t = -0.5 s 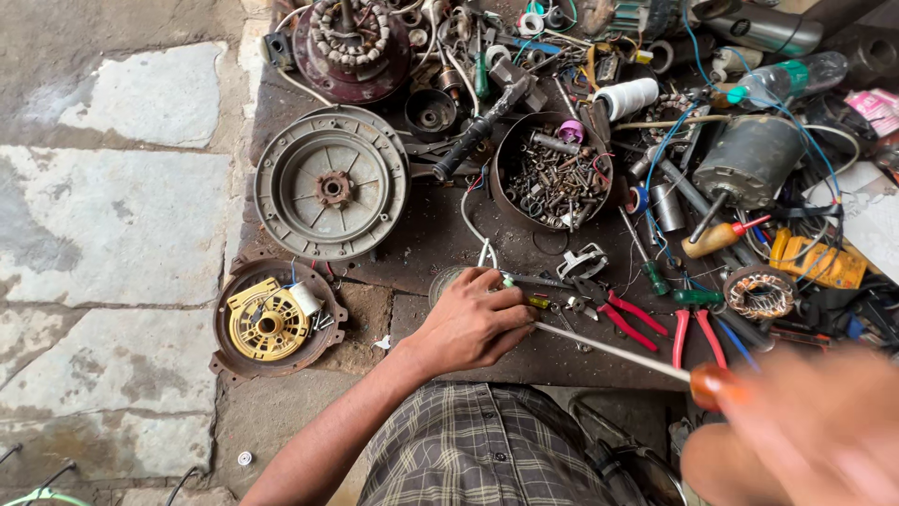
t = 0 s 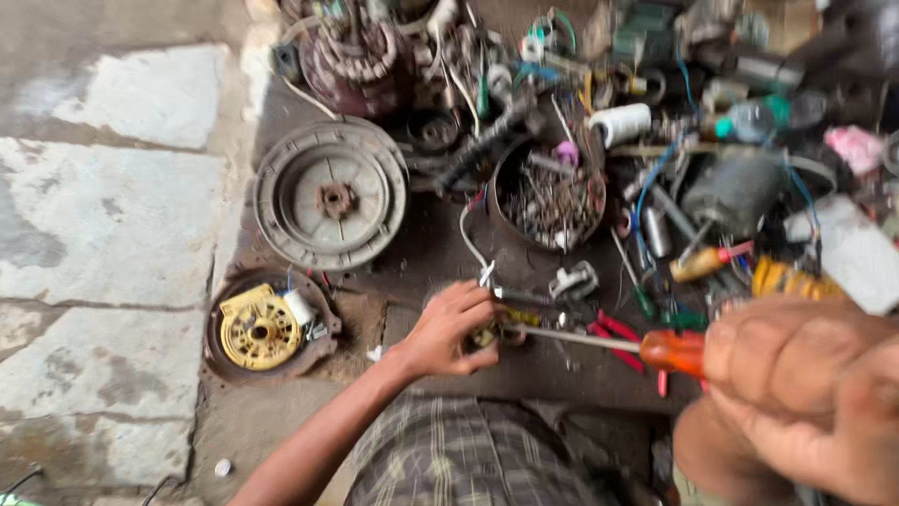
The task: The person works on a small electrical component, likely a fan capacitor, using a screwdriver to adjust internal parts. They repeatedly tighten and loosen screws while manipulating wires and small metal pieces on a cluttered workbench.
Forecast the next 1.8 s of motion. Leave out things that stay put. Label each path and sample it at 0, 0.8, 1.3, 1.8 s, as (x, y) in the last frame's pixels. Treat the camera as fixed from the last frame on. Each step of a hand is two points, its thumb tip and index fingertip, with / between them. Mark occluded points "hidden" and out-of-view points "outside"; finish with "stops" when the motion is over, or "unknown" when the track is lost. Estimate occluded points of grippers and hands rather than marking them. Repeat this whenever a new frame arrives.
long screwdriver with red-orange handle: (660, 350) (633, 321) (724, 341) (628, 275)
small metal electrical component: (483, 336) (491, 340) (499, 329) (508, 342)
left hand: (493, 347)/(504, 315) (497, 348)/(503, 321) (532, 340)/(545, 300) (544, 332)/(530, 320)
right hand: (694, 405)/(795, 411) (867, 365)/(762, 370) (880, 328)/(758, 319) (579, 329)/(586, 264)

